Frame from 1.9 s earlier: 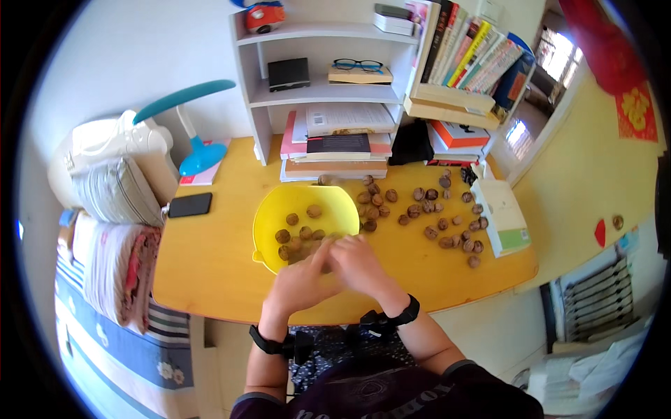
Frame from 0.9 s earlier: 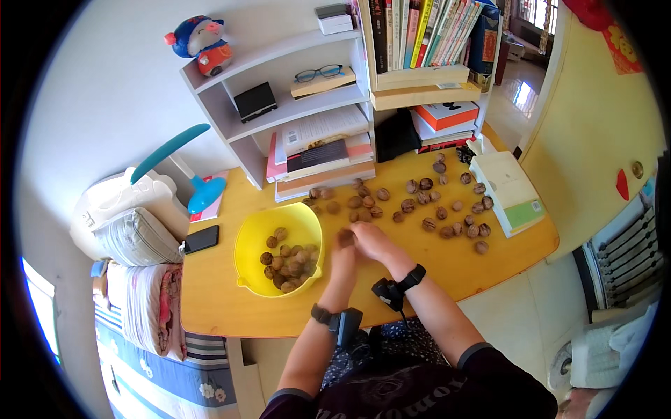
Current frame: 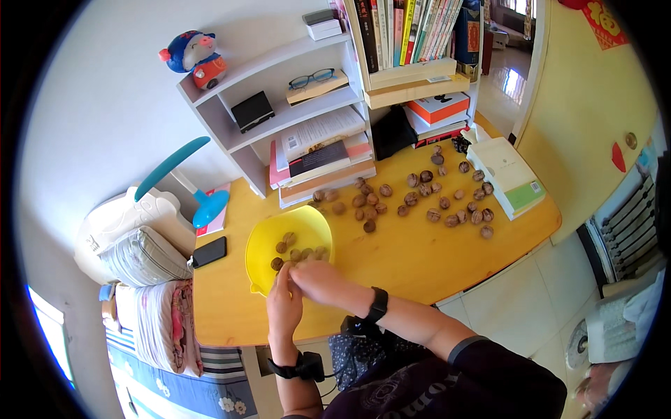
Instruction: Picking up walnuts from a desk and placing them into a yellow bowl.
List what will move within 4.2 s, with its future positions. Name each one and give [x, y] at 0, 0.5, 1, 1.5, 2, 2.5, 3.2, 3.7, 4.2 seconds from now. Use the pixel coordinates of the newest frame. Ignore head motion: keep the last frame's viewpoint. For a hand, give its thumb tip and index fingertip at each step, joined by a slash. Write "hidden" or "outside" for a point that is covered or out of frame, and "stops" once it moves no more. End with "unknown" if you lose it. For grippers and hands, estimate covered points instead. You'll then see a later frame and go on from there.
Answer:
handful of walnuts: hidden hidden [373, 231] [374, 207] [317, 267] hidden hidden hidden hidden
handful of walnuts: hidden hidden hidden hidden hidden hidden [365, 210] [377, 229] [302, 253]
left hand: [293, 281]/[288, 262] [336, 258]/[336, 237] [373, 233]/[369, 218] [366, 215]/[359, 198] [312, 272]/[311, 262] [317, 266]/[308, 254] [363, 235]/[357, 215] [379, 232]/[373, 216] [301, 252]/[294, 236]
right hand: [299, 281]/[297, 273] [356, 225]/[351, 218] [378, 229]/[372, 219] [369, 212]/[366, 196] [317, 270]/[312, 259] [313, 248]/[314, 247] [375, 208]/[368, 195] [384, 227]/[380, 216] [308, 248]/[300, 236]

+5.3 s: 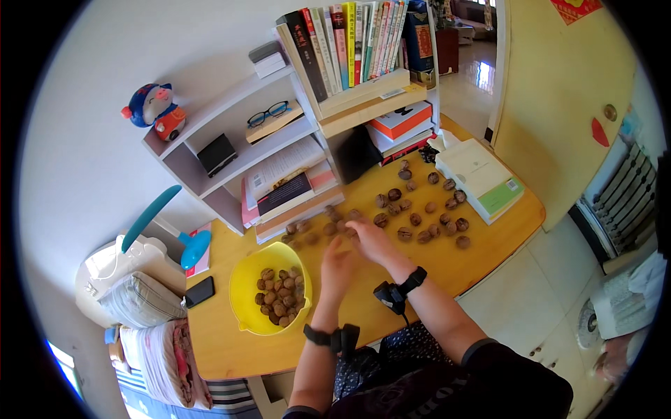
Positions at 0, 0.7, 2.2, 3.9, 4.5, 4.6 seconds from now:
yellow plastic bowl: [269, 289] [269, 289] [269, 289] [269, 289] [251, 286] [248, 286]
handful of walnuts: [347, 230] [316, 253] hidden hidden hidden hidden
handful of walnuts: hidden hidden [336, 249] [281, 301] hidden hidden
left hand: [348, 253]/[339, 236] [313, 256]/[305, 236] [345, 254]/[323, 241] [281, 298]/[276, 287] [246, 312]/[244, 305] [256, 313]/[253, 306]
right hand: [355, 234]/[348, 224] [318, 253]/[313, 233] [344, 245]/[334, 235] [284, 299]/[281, 296] [281, 301]/[271, 295] [281, 296]/[270, 289]

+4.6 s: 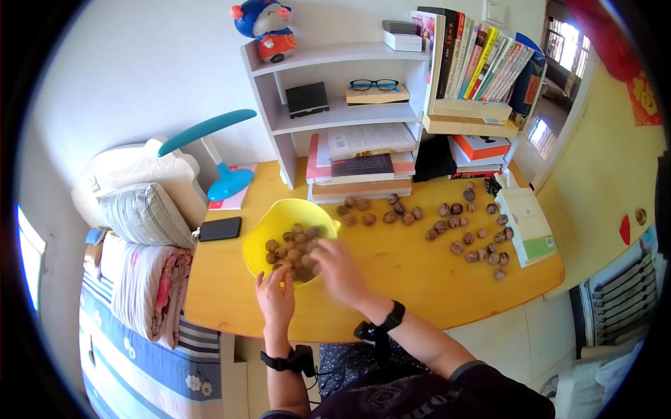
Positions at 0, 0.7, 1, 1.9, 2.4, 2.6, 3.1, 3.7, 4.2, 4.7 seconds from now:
yellow plastic bowl: [289, 242] [277, 234] [270, 238] [272, 232] [277, 224] stops
handful of walnuts: hidden hidden hidden hidden hidden hidden hidden hidden [367, 213] [353, 217]
left hand: [287, 272]/[286, 264] [265, 278]/[273, 269] [267, 272]/[268, 259] [279, 279]/[275, 268] [290, 260]/[289, 247] [344, 252]/[343, 232] [343, 228]/[341, 215] [285, 230]/[285, 219] [352, 229]/[345, 212] [351, 220]/[350, 209]
right hand: [323, 264]/[316, 252] [316, 257]/[315, 230] [313, 258]/[317, 227] [307, 261]/[306, 252] [328, 226]/[326, 212] [352, 219]/[350, 205] [341, 224]/[338, 210] [294, 243]/[297, 245] [371, 212]/[366, 197] [350, 219]/[349, 205]

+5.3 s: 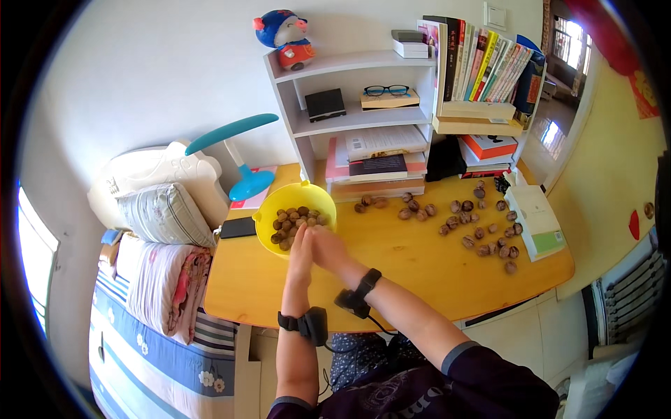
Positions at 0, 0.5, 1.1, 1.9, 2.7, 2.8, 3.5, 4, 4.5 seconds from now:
handful of walnuts: [365, 203] [365, 203] [359, 212] [321, 211] [309, 214] hidden hidden hidden hidden
handful of walnuts: hidden hidden hidden hidden hidden hidden [380, 211] [310, 214] hidden
left hand: [307, 227]/[307, 221] [318, 225]/[313, 213] [350, 209]/[358, 209] [311, 209]/[312, 199] [303, 215]/[305, 207] [325, 211]/[326, 198] [381, 212]/[382, 205] [310, 223]/[302, 202] [305, 240]/[303, 238]
right hand: [306, 239]/[307, 233] [329, 234]/[322, 226] [362, 220]/[355, 205] [329, 210]/[317, 200] [319, 209]/[314, 206] [363, 185]/[359, 182] [386, 210]/[382, 201] [313, 213]/[309, 198] [308, 238]/[310, 237]

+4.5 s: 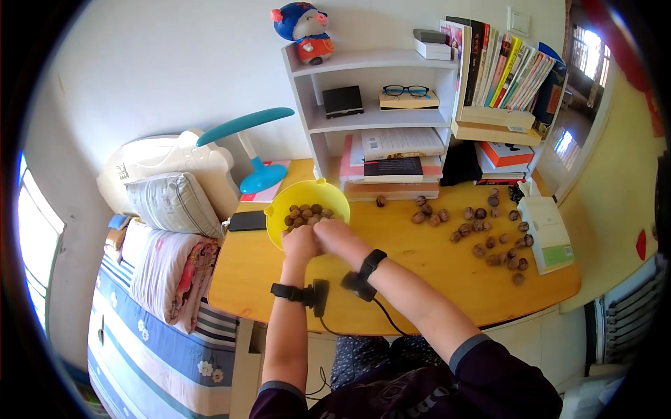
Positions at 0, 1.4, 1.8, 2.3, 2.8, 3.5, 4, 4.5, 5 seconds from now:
handful of walnuts: hidden [384, 211] [341, 198] hidden hidden hidden hidden hidden hidden
handful of walnuts: hidden hidden hidden hidden hidden [415, 218] [371, 205] hidden hidden
left hand: [316, 237]/[313, 235] [385, 213]/[382, 205] [337, 209]/[333, 191] [309, 237]/[307, 236] [319, 210]/[318, 198] [416, 219]/[411, 210] [372, 207]/[365, 199] [325, 236]/[318, 233] [328, 239]/[325, 233]
right hand: [319, 236]/[321, 235] [387, 210]/[383, 202] [345, 200]/[340, 188] [309, 235]/[314, 233] [330, 207]/[326, 195] [423, 221]/[419, 210] [375, 209]/[374, 193] [325, 232]/[324, 230] [339, 236]/[335, 230]

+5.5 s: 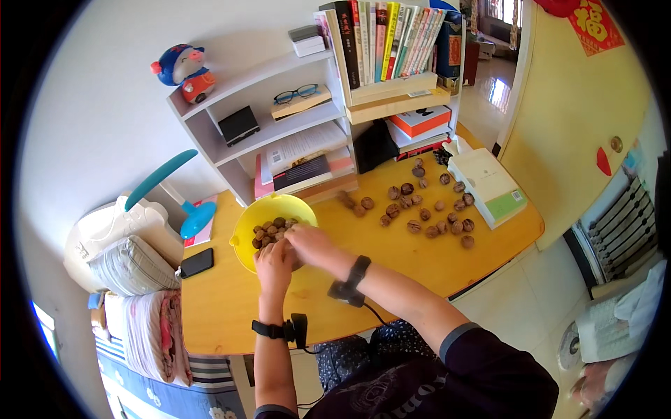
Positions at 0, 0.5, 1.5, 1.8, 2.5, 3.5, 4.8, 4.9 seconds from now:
yellow plastic bowl: [275, 234] [272, 241] [274, 232] [288, 235] [277, 223] [280, 239] stops
handful of walnuts: hidden [358, 208] [287, 248] [304, 253] [292, 242] hidden hidden hidden
left hand: [290, 247]/[286, 241] [350, 229]/[344, 219] [287, 253]/[284, 243] [303, 255]/[298, 238] [290, 246]/[280, 228] [388, 224]/[387, 224] [339, 217]/[338, 206] [361, 213]/[356, 203]
right hand: [295, 241]/[294, 238] [361, 214]/[360, 210] [289, 245]/[287, 242] [303, 251]/[307, 246] [292, 238]/[290, 231] [388, 218]/[388, 217] [353, 199]/[348, 190] [371, 193]/[367, 183]

